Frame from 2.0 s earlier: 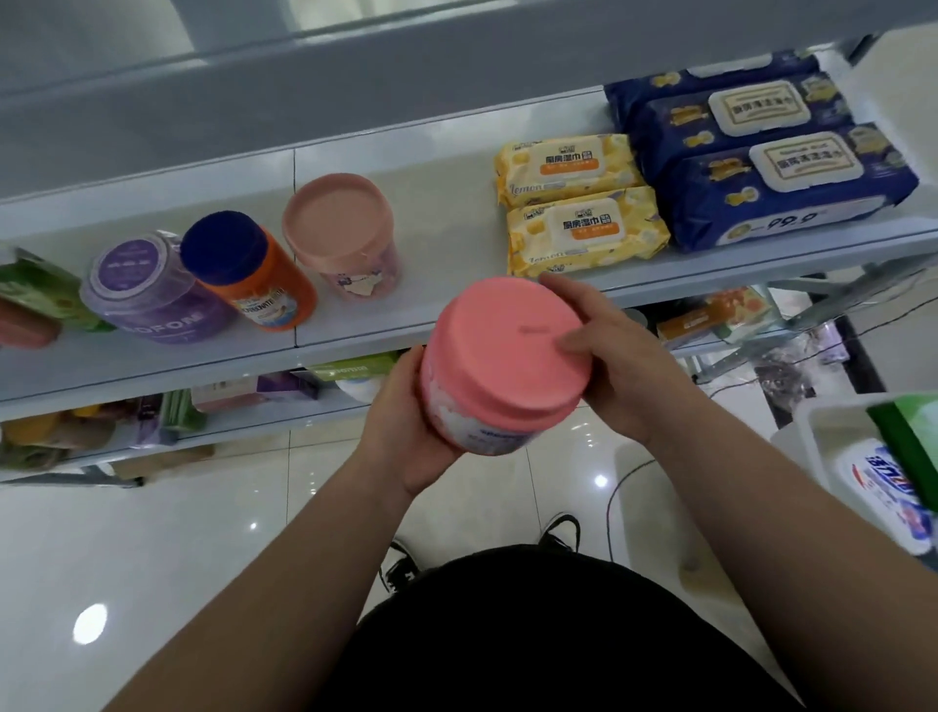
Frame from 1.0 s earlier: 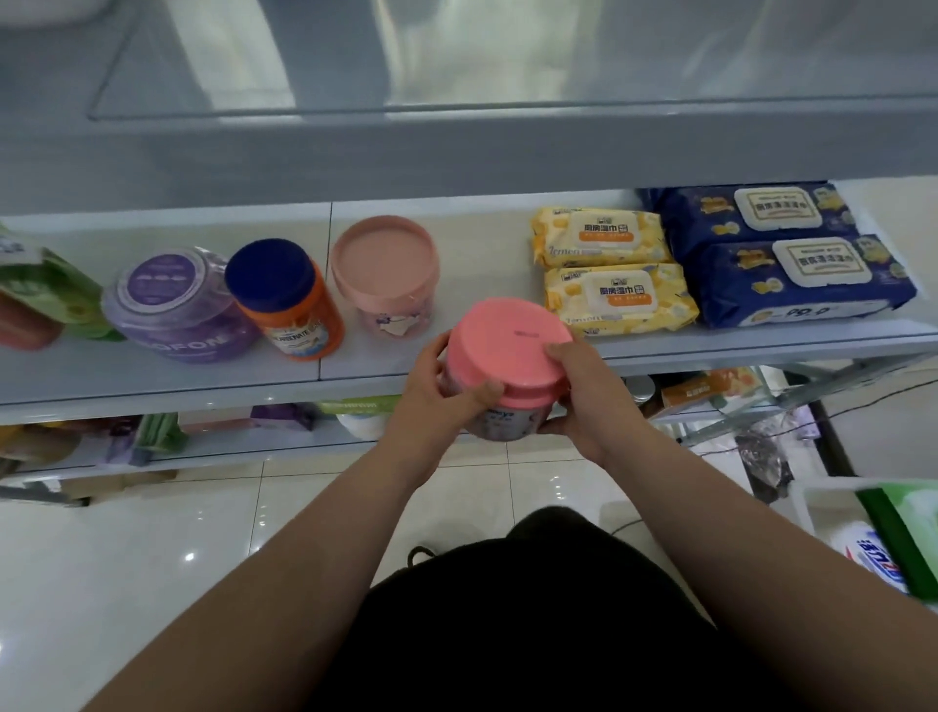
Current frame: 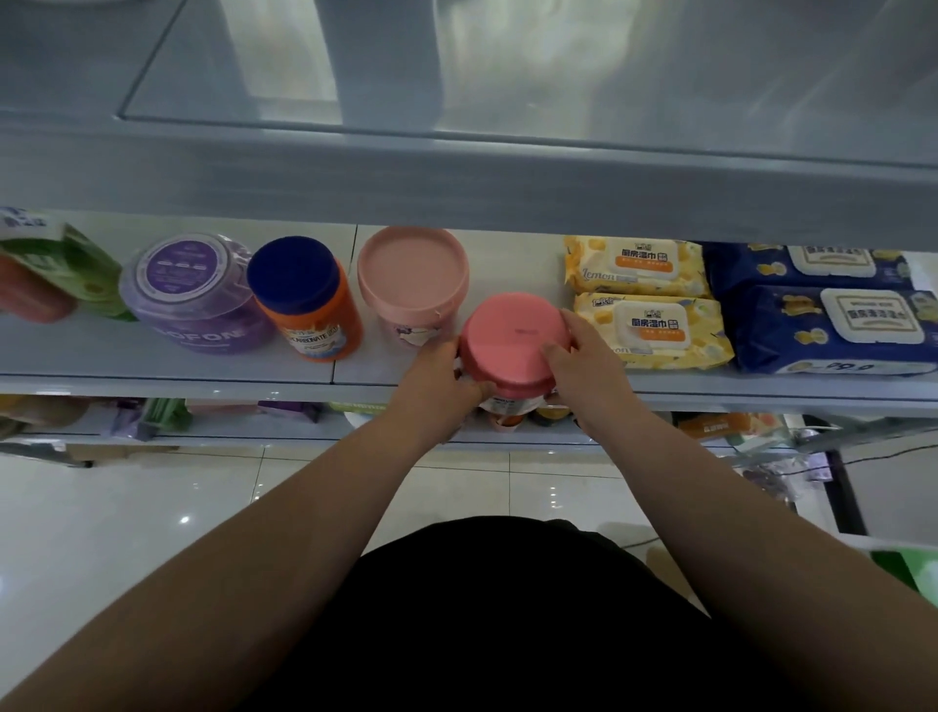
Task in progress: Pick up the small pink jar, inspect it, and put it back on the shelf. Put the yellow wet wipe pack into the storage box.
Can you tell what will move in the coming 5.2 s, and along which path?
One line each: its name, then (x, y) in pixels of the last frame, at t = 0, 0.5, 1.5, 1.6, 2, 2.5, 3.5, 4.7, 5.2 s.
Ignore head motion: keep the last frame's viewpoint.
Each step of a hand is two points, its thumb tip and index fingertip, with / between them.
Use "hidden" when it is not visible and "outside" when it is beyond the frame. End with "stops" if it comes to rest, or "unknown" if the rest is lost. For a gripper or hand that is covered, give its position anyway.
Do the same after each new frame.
small pink jar: (514, 349) (515, 336) (497, 297) stops
yellow wet wipe pack: (652, 330) (652, 330) (652, 330) (652, 330) (641, 331) (625, 341) (606, 419) outside outside
left hand: (499, 388)/(482, 349) (477, 423)/(498, 360) (546, 406)/(545, 353) (567, 418)/(572, 356) (588, 402)/(589, 342) (553, 433)/(536, 378) (546, 378)/(556, 374) (923, 680)/(926, 676) outside
right hand: (549, 340)/(555, 307) (539, 396)/(537, 353) (591, 393)/(591, 322) (622, 394)/(625, 328) (666, 377)/(674, 305) (662, 391)/(667, 323) (695, 417)/(706, 383) outside outside

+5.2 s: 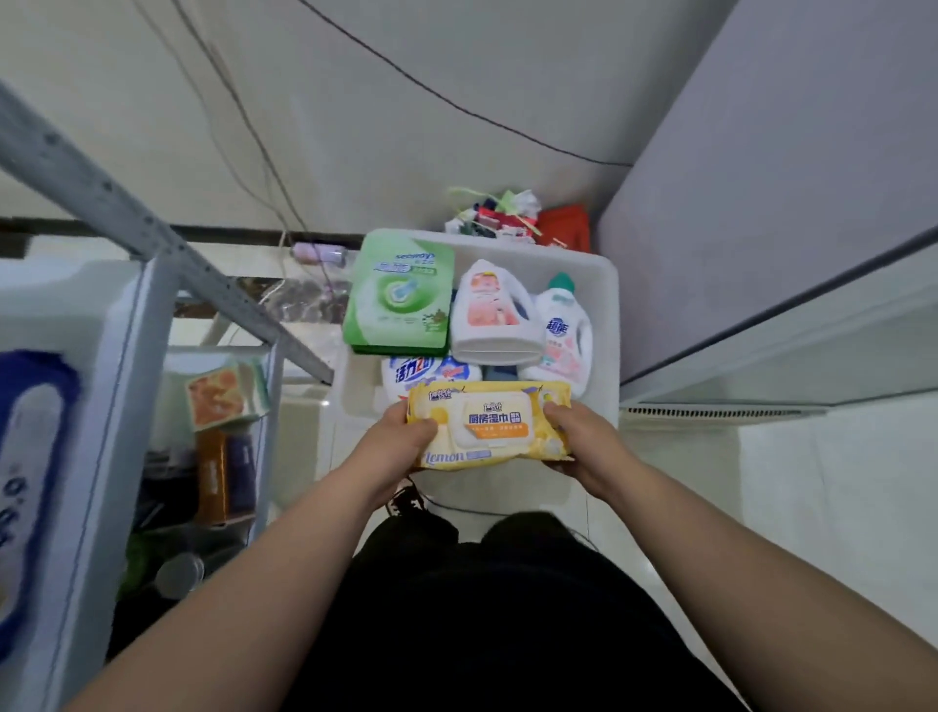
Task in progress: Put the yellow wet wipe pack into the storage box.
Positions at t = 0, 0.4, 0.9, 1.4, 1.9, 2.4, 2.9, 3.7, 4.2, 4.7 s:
yellow wet wipe pack: (490, 423) (539, 400) (535, 410) (534, 409) (506, 410) stops
left hand: (431, 429)/(434, 408) (492, 406)/(494, 385) (500, 413)/(489, 401) (517, 435)/(502, 410) (481, 468)/(462, 462) (319, 658)/(298, 617) outside outside outside outside
right hand: (544, 405)/(534, 401) (589, 411)/(586, 413) (578, 419)/(574, 424) (554, 427)/(567, 422) (545, 446)/(532, 430) (398, 586)/(364, 558) outside outside outside outside

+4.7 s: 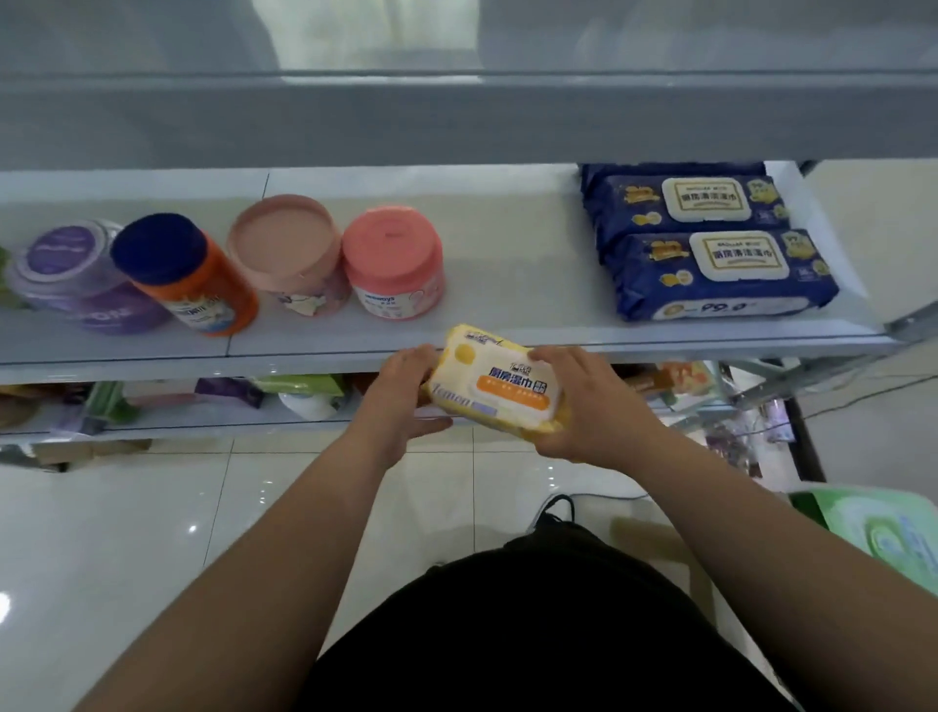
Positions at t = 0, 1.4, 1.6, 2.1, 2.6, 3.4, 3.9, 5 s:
yellow wet wipe pack: (495, 382) (566, 444) (629, 435) (740, 452) (750, 462) (723, 463) (608, 406) (522, 275)
left hand: (431, 351)/(437, 356) (607, 482)/(580, 432) (638, 471)/(600, 403) (682, 518)/(662, 411) (690, 402)/(654, 417) (740, 451)/(700, 434) (530, 384)/(548, 395) (518, 329)/(494, 270)
right hand: (535, 444)/(531, 354) (625, 513)/(621, 468) (738, 461)/(683, 436) (863, 482)/(840, 443) outside/(869, 467) (798, 472)/(760, 448) (691, 404)/(682, 383) (559, 297)/(561, 247)

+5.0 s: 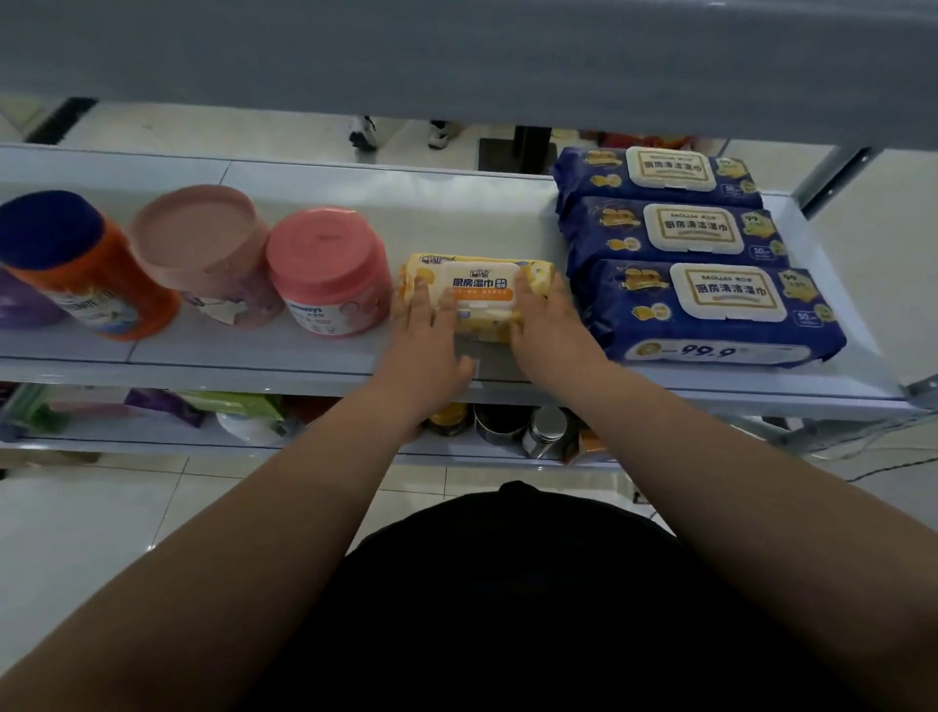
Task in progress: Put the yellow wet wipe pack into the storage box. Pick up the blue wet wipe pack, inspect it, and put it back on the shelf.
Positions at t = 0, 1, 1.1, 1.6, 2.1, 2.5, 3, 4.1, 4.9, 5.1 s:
yellow wet wipe pack: (478, 295) (474, 272) stops
blue wet wipe pack: (712, 311) (712, 311) (712, 311) (699, 309) (707, 330) (702, 373) (630, 458) (495, 504) (482, 508) (511, 454)
left hand: (467, 356)/(444, 287) (552, 360)/(556, 296) (584, 354)/(584, 291) (643, 288)/(598, 290) (662, 324)/(607, 317) (613, 361)/(592, 371) (475, 394)/(465, 392) (421, 480)/(474, 514) (336, 442)/(449, 499) (300, 398)/(409, 412)
right hand: (519, 324)/(524, 267) (615, 370)/(626, 319) (646, 369)/(662, 314) (789, 304)/(811, 288) (815, 326)/(801, 325) (861, 371)/(804, 358) (764, 460)/(776, 451) (592, 484)/(534, 467) (664, 425)/(593, 399) (653, 436)/(599, 421)

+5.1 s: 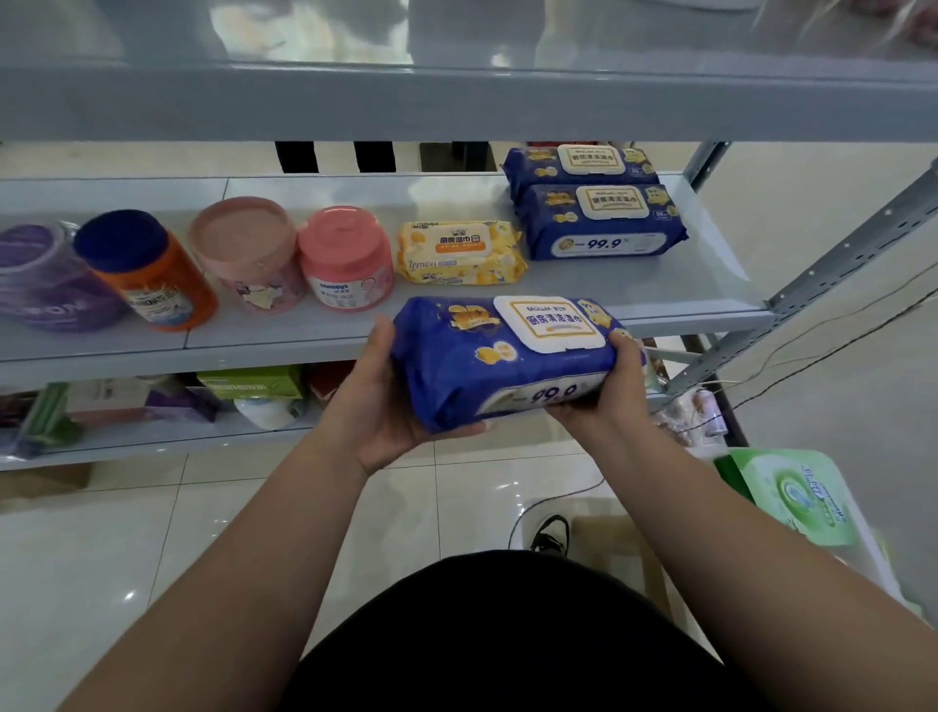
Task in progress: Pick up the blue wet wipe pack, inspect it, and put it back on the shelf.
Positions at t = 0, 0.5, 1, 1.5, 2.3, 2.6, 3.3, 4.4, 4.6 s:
blue wet wipe pack: (513, 357) (447, 367) (489, 370) (588, 326) (594, 264) (585, 264) (628, 262) stops
blue wet wipe pack: (602, 219) (602, 219) (602, 219) (602, 219) (602, 219) (602, 219) (605, 203) (596, 233) (555, 270)
left hand: (389, 317)/(447, 330) (367, 394)/(393, 407) (409, 372)/(420, 383) (554, 314)/(520, 296) (575, 262)/(551, 236) (575, 259)/(559, 236) (596, 217)/(549, 211) (535, 242)/(502, 227) (499, 268)/(464, 261)
right hand: (601, 329)/(566, 333) (573, 321)/(553, 321) (615, 326)/(591, 331) (693, 304)/(688, 317) (681, 256)/(692, 250) (664, 261)/(666, 245) (639, 219)/(644, 218) (676, 214)/(672, 212) (642, 254)/(651, 238)

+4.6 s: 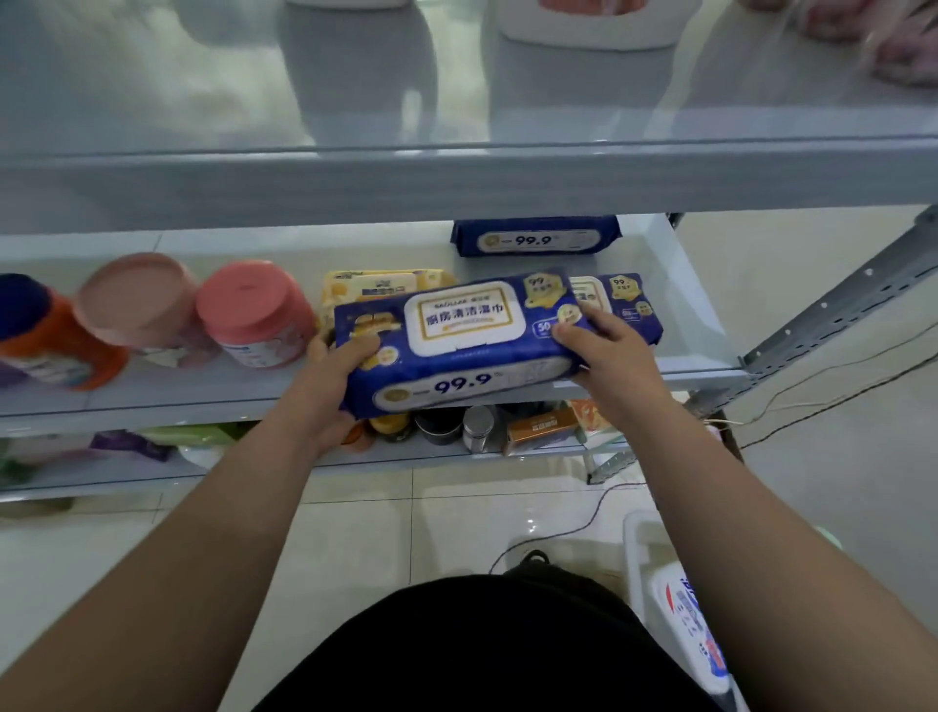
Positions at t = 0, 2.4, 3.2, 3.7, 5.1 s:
blue wet wipe pack: (460, 339) (251, 472) (263, 469) (307, 472) (540, 230)
left hand: (385, 342)/(360, 328) (67, 473)/(209, 455) (147, 495)/(202, 496) (179, 464)/(212, 444) (475, 227)/(472, 220)
right hand: (553, 326)/(570, 304) (356, 400)/(361, 391) (417, 393)/(386, 397) (440, 443)/(443, 439) (623, 216)/(617, 234)

